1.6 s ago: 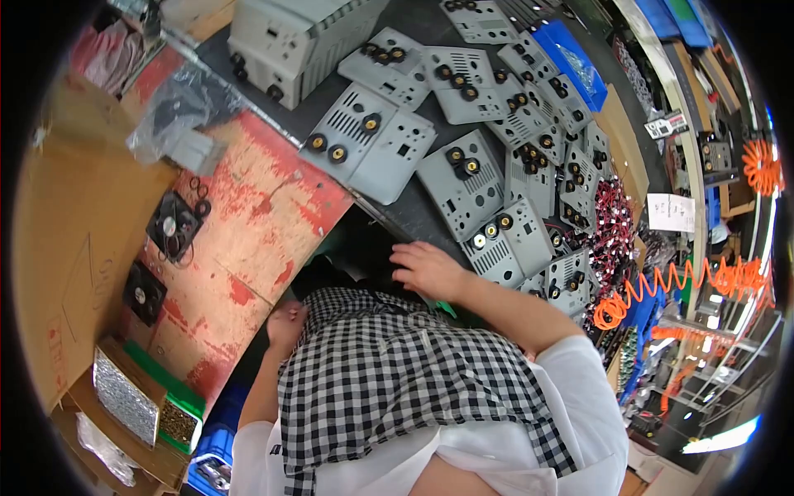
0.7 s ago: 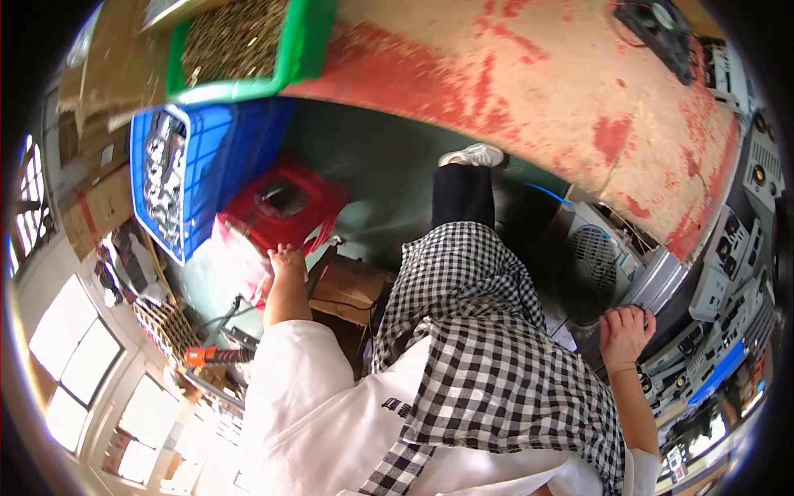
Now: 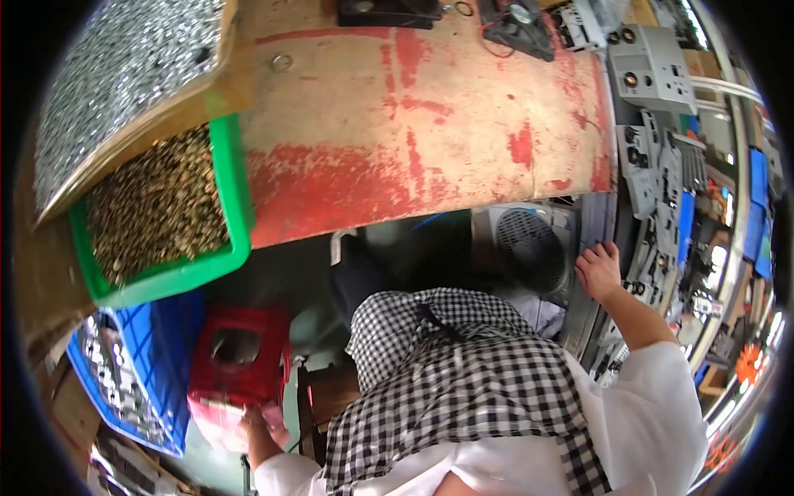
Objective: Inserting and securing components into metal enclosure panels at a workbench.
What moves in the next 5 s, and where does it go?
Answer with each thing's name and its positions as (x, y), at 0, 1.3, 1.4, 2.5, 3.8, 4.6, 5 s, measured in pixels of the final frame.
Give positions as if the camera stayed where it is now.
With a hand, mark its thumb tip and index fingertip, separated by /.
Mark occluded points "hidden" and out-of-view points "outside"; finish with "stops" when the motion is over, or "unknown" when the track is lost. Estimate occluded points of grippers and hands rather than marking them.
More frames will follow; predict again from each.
red plastic stool: (238, 372) (365, 254) (362, 248) hidden hidden hidden hidden
grey vented metal panel: (638, 167) (638, 167) (638, 167) (638, 167) (598, 175) (629, 192) (629, 192)
black and brass socket connector: (633, 143) (633, 143) (633, 143) (633, 143) (614, 224) (638, 248) (644, 248)
black and brass socket connector: (636, 163) (636, 163) (636, 163) (636, 163) (599, 195) (624, 186) (624, 186)
black and brass socket connector: (646, 167) (646, 167) (646, 167) (646, 167) (581, 166) (613, 184) (613, 184)
left hand: (264, 423)/(256, 410) (333, 285)/(337, 277) (319, 279)/(324, 271) (425, 178)/(421, 177) (579, 190)/(584, 205) (613, 245)/(619, 233) (625, 232)/(624, 234)
right hand: (579, 270)/(582, 267) (555, 280)/(561, 268) (556, 279)/(561, 268) (582, 208)/(599, 191) (590, 223)/(608, 210) (613, 244)/(638, 234) (630, 251)/(640, 241)

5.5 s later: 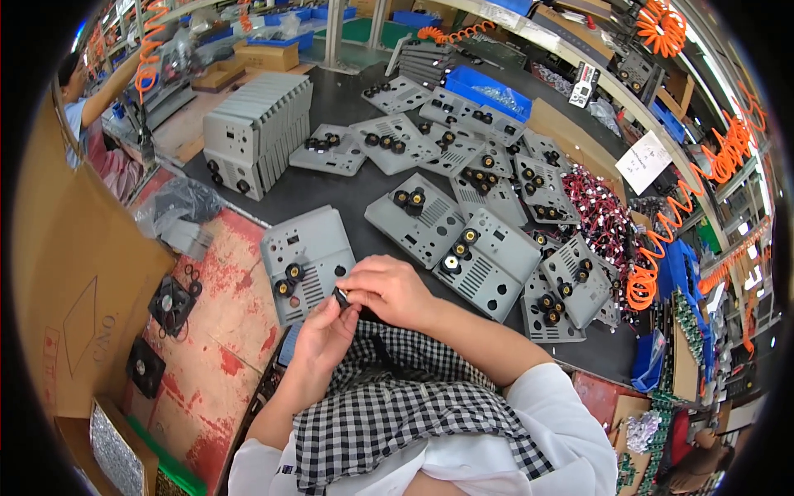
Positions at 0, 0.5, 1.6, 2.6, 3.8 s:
black and brass socket connector: (294, 272) (294, 272) (297, 276) (299, 274) (347, 287)
left hand: (330, 299)/(340, 290) (329, 321)/(333, 300) (339, 310)/(356, 294) (345, 307)/(357, 291) (340, 296)/(346, 289)
right hand: (352, 298)/(342, 283) (339, 324)/(325, 294) (357, 296)/(344, 282) (355, 289)/(353, 279) (355, 293)/(351, 272)

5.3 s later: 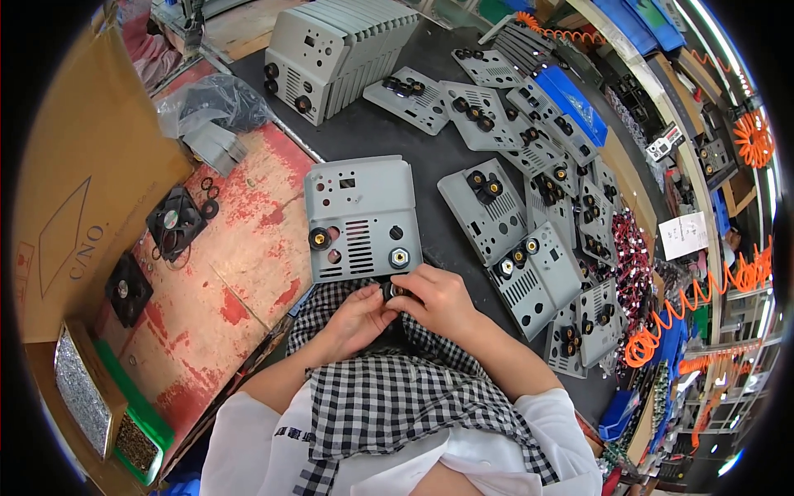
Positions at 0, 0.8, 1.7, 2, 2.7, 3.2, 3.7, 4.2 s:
black and brass socket connector: (391, 291) hidden (391, 231) (394, 242) (396, 243) (393, 244) stops
black and brass socket connector: (319, 238) (322, 237) (318, 245) (319, 242) (319, 242) (317, 243) (386, 296) hidden
left hand: (375, 291)/(387, 285) (368, 258)/(376, 253) (376, 236)/(392, 233) (376, 237)/(391, 232) (378, 237)/(394, 234) (371, 242)/(391, 240) (389, 308)/(388, 292) (377, 283)/(387, 281)
right hand: (396, 303)/(398, 280) (405, 271)/(403, 247) (400, 258)/(394, 249) (404, 251)/(401, 241) (403, 248)/(401, 235) (350, 252)/(350, 231) (400, 311)/(386, 279) (383, 303)/(378, 290)

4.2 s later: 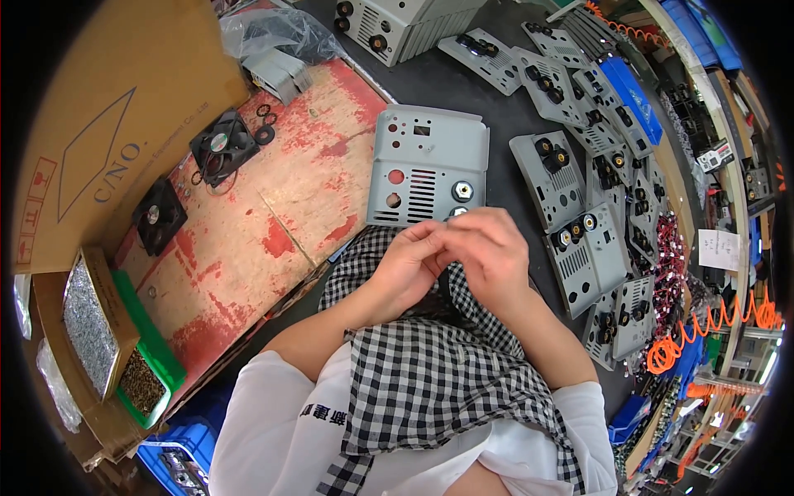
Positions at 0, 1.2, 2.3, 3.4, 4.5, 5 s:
grey vented metal panel: (428, 167) (422, 181) (457, 198) (428, 186) (185, 233) (186, 242)
black and brass socket connector: (459, 213) hidden hidden (470, 234) (220, 251) (227, 254)
black and brass socket connector: (462, 191) (462, 194) (491, 224) (468, 211) (209, 231) (213, 233)
black and brass socket connector: hidden (399, 222) (423, 248) (399, 239) (182, 285) (187, 290)
left hand: (442, 229)/(452, 228) (385, 226)/(400, 218) (416, 271)/(426, 246) (392, 264)/(400, 240) (189, 283)/(167, 263) (446, 265)/(455, 232)
right hand: (448, 250)/(446, 233) (429, 235)/(423, 210) (430, 261)/(425, 241) (411, 264)/(408, 244) (492, 204)/(501, 185) (478, 195)/(486, 179)

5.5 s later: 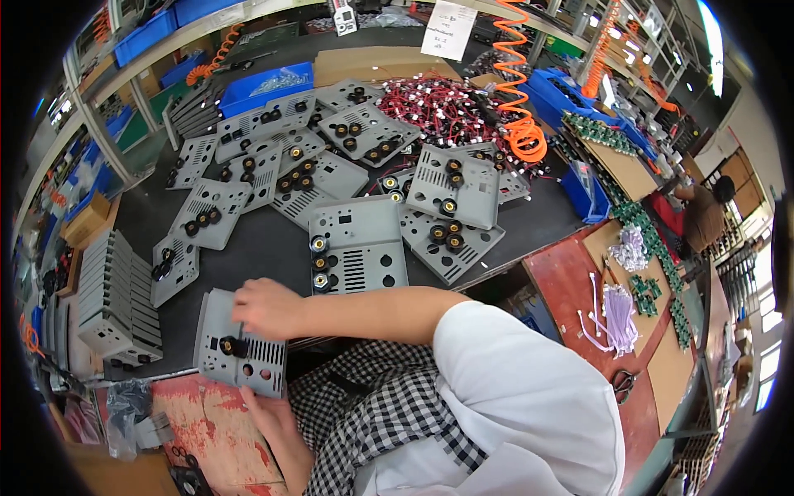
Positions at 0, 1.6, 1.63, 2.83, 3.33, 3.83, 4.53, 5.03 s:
grey vented metal panel: (242, 343) (225, 402) (225, 402) (240, 386) (234, 388) stops
black and brass socket connector: (231, 346) (228, 427) (228, 427) (243, 415) (236, 416) (233, 413) stops
left hand: (240, 390)/(243, 371) (280, 384)/(270, 380) (281, 382)/(272, 379) (285, 387)/(284, 376) (280, 391)/(280, 368) (280, 388)/(278, 374) (280, 386)/(278, 373) (280, 382)/(279, 371)
right hand: (248, 340)/(242, 330) (282, 376)/(268, 361) (282, 371)/(272, 359) (277, 376)/(256, 368) (269, 369)/(256, 365) (281, 372)/(277, 369) (274, 374)/(271, 361) (276, 368)/(265, 364)

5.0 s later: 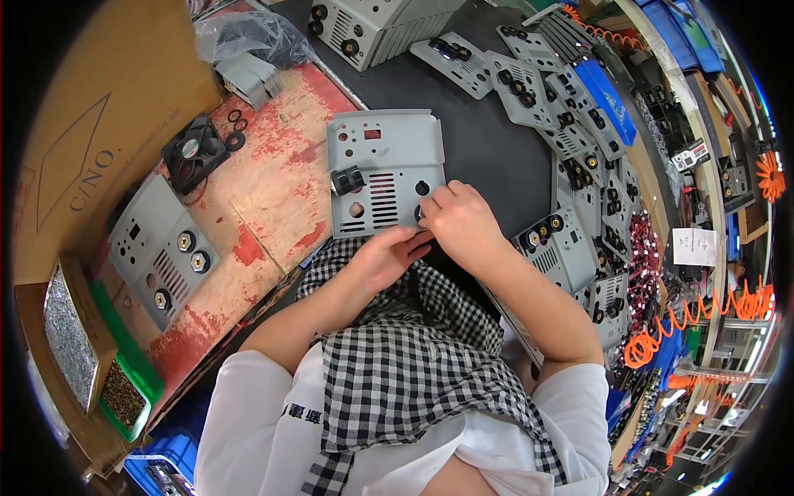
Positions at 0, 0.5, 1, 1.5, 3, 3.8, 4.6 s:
grey vented metal panel: (386, 172) (387, 173) (386, 171) (387, 172) (431, 170) stops
black and brass socket connector: (347, 181) (348, 181) (346, 181) (346, 182) (381, 180) (393, 198) (408, 242)
left hand: (410, 228)/(421, 223) (411, 231)/(422, 222) (409, 231)/(421, 217) (407, 231)/(419, 221) (369, 220)/(370, 209) (393, 207)/(395, 202) (395, 237)/(411, 228)
right hand: (433, 222)/(430, 207) (436, 224)/(424, 213) (433, 227)/(418, 218) (427, 224)/(424, 214) (383, 195)/(391, 169) (417, 195)/(417, 207) (412, 259)/(417, 232)

